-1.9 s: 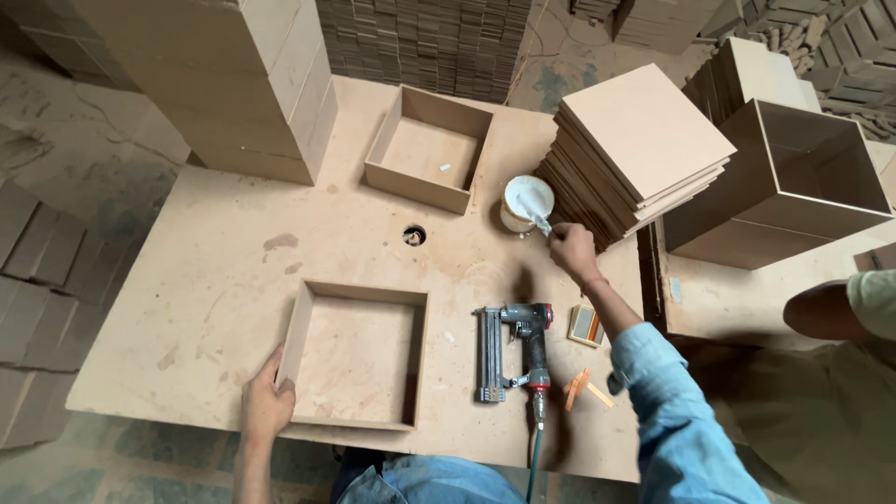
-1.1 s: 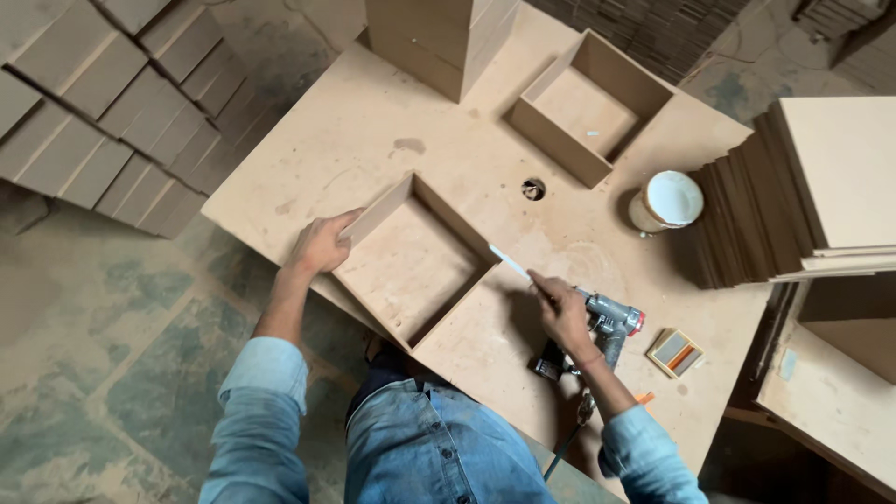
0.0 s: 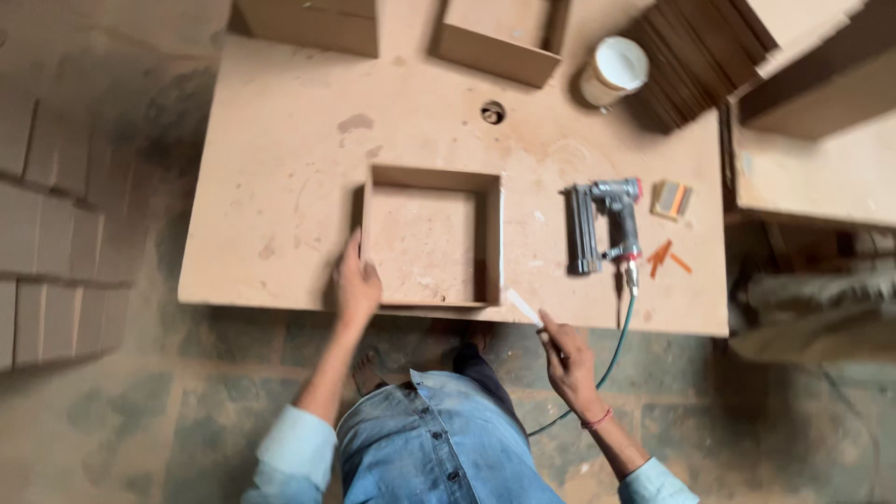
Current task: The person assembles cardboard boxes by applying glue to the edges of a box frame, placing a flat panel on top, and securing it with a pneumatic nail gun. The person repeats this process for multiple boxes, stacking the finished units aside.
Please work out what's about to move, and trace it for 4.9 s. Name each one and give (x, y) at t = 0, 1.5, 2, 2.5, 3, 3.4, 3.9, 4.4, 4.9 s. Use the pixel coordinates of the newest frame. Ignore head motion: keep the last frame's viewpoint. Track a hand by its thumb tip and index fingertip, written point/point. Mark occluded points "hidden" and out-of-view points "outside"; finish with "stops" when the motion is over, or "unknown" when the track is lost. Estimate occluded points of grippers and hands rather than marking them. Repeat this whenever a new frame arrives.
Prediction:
flat square cardboard panel: outside outside outside outside outside outside outside outside (496, 204)
glue spreader stick: (533, 315) (433, 340) (403, 354) (488, 325) (421, 340) (618, 161) (639, 53) (652, 91) (652, 91)
left hand: (372, 255)/(362, 218) (369, 257)/(376, 240) (373, 274)/(378, 247) (406, 293)/(394, 278) (320, 277)/(319, 272) (320, 276)/(320, 268) (335, 247)/(332, 236) (340, 250)/(333, 227) (431, 309)/(390, 230)
right hand: (541, 342)/(535, 316) (450, 368)/(444, 333) (436, 390)/(426, 347) (479, 357)/(487, 325) (433, 379)/(429, 339) (616, 198)/(617, 169) (645, 46)/(647, 23) (754, 12)/outside (585, 220)/(585, 210)

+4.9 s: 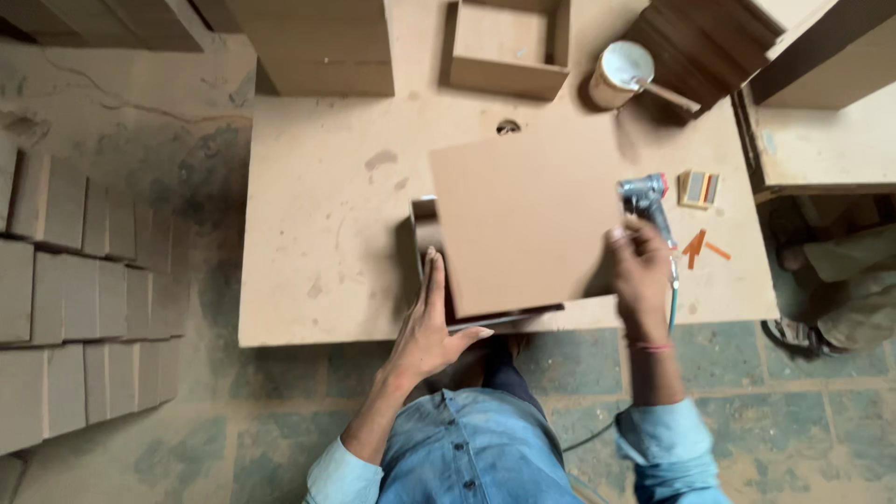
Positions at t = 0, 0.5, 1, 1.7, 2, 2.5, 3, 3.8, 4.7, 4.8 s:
flat square cardboard panel: (528, 220) (486, 254) (482, 251) (479, 252) (479, 251) (480, 251) (486, 253) stops
gray and red pneumatic nail gun: (643, 207) (643, 207) (643, 207) (643, 207) (643, 207) (637, 229) (617, 337) (575, 350) (488, 362) (487, 363)
left hand: (479, 327)/(432, 257) (468, 329)/(421, 269) (465, 327)/(422, 272) (446, 324)/(424, 293) (446, 325)/(423, 293) (444, 328)/(424, 297) (455, 331)/(432, 301) (453, 332)/(436, 300) (424, 324)/(440, 298) (425, 325)/(438, 299)
right hand: (617, 224)/(615, 215) (541, 265)/(554, 239) (538, 267)/(553, 241) (558, 310)/(557, 296) (599, 281)/(599, 259) (633, 239)/(639, 237) (614, 366)/(614, 349) (572, 384)/(587, 380) (487, 399)/(492, 369) (485, 399)/(491, 372)

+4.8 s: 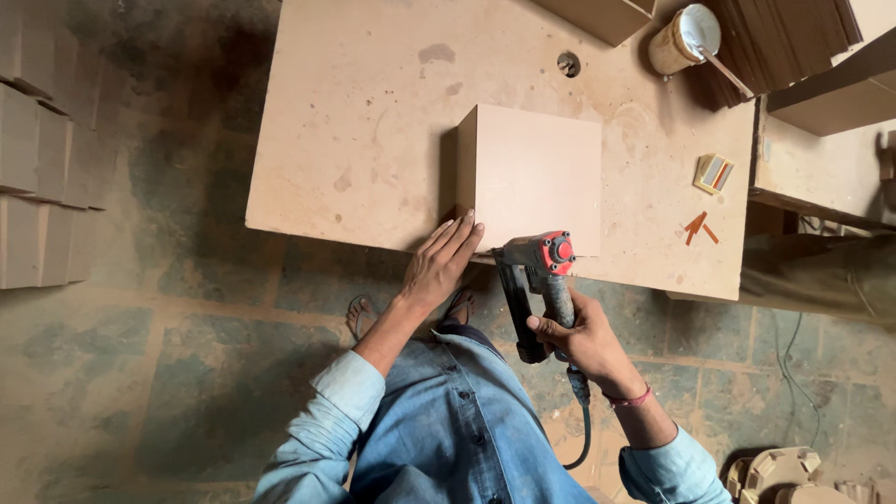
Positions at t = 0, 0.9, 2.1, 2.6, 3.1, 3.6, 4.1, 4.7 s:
square cardboard box frame: (532, 188) (501, 153) (501, 176) (511, 177) (511, 176) (510, 176) (483, 150) (524, 164)
flat square cardboard panel: (539, 183) (504, 147) (503, 171) (514, 171) (515, 170) (514, 170) (487, 142) (527, 158)
gray and red pneumatic nail gun: (535, 287) (669, 276) (647, 204) (624, 227) (612, 236) (581, 255) (640, 250) (686, 244)
left hand: (459, 243)/(485, 217) (590, 170)/(591, 121) (580, 204)/(591, 181) (521, 245)/(520, 208) (515, 252)/(507, 220) (505, 258)/(497, 229) (412, 159)/(408, 136) (567, 163)/(557, 106)
right hand: (529, 320)/(531, 297) (661, 299)/(658, 285) (654, 234)/(649, 220) (635, 259)/(619, 232) (622, 271)/(607, 246) (596, 290)/(581, 268) (641, 285)/(645, 276) (684, 272)/(684, 262)

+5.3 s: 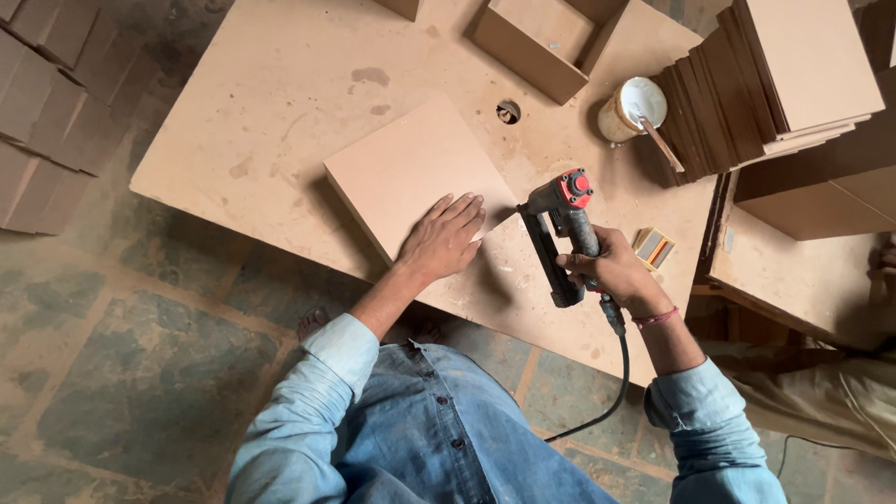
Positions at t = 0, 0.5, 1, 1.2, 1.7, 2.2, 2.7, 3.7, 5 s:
gray and red pneumatic nail gun: (561, 231) (528, 256) (531, 253) (530, 254) (487, 284) (505, 296) (528, 310) (519, 315) (516, 309)
orange strip of nails: (640, 312) (640, 312) (640, 312) (640, 312) (640, 312) (640, 312) (640, 312) (517, 295) (511, 274)
left hand: (481, 241)/(485, 208) (455, 260)/(461, 238) (456, 260)/(463, 237) (456, 259)/(462, 240) (417, 286)/(417, 266) (438, 301)/(440, 288) (492, 359)/(475, 354) (492, 379)/(471, 372) (481, 363)/(460, 352)
right hand: (559, 262)/(559, 242) (538, 289)/(535, 267) (534, 288)/(532, 266) (532, 288)/(531, 265) (498, 323)/(495, 297) (508, 328)/(509, 313) (553, 309)/(536, 310) (530, 278)/(529, 274) (519, 274)/(529, 269)

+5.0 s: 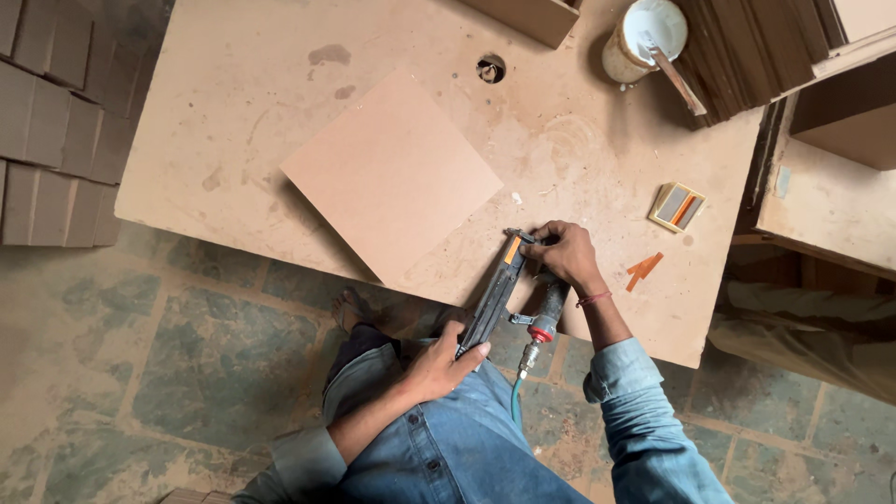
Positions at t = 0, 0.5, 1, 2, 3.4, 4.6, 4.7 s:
gray and red pneumatic nail gun: (519, 287) (517, 289) (512, 289) (529, 278) (518, 236) (472, 279) (471, 280)
left hand: (482, 349)/(465, 335) (482, 359)/(458, 347) (478, 346)/(459, 333) (513, 299)/(484, 277) (431, 260)/(427, 237) (411, 282)/(406, 267) (413, 287)/(406, 267)
right hand: (521, 249)/(534, 241) (511, 261)/(536, 240) (509, 258)/(537, 238) (539, 239)/(534, 230) (518, 269)/(526, 250) (476, 316)/(479, 291) (475, 317)/(480, 297)

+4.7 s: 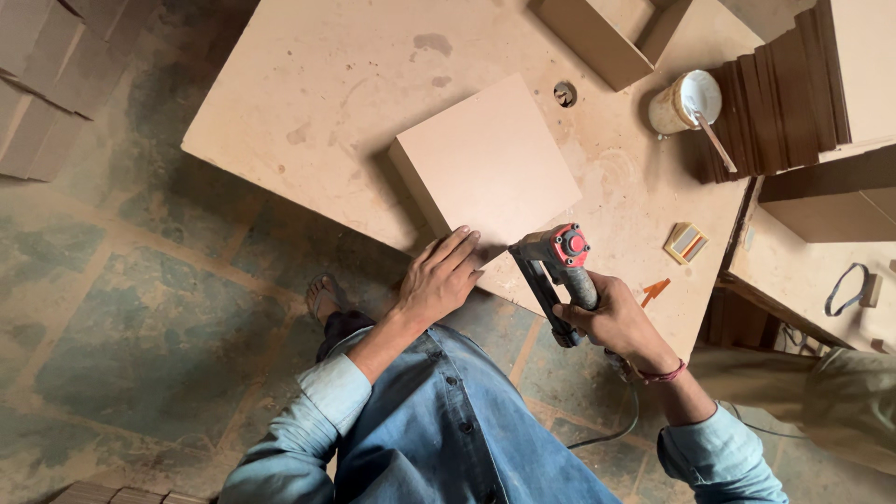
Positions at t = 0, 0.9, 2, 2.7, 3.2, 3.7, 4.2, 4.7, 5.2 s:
square cardboard box frame: (483, 172) (506, 194) (511, 197) (512, 197) (510, 196) (498, 204) (492, 209) (488, 179) (476, 202)
flat square cardboard panel: (489, 167) (511, 191) (519, 194) (520, 194) (517, 193) (498, 198) (490, 203) (478, 181) (467, 195)
gray and red pneumatic nail gun: (554, 276) (600, 312) (554, 301) (506, 295) (603, 299) (623, 261) (632, 256) stops
left hand: (482, 276)/(478, 256) (470, 262)/(464, 219) (459, 258)/(461, 232) (437, 251)/(461, 233) (448, 255)/(442, 208) (474, 206)/(450, 180) (456, 220)/(431, 188) (459, 155)/(443, 104) (433, 180)/(428, 133)
right hand: (558, 309)/(557, 293) (584, 333)/(588, 321) (541, 330)/(551, 327) (495, 328)/(503, 307) (586, 317)/(591, 318) (622, 264)/(632, 253) (564, 203)/(561, 174) (564, 233)/(558, 192) (711, 126)/(718, 117)

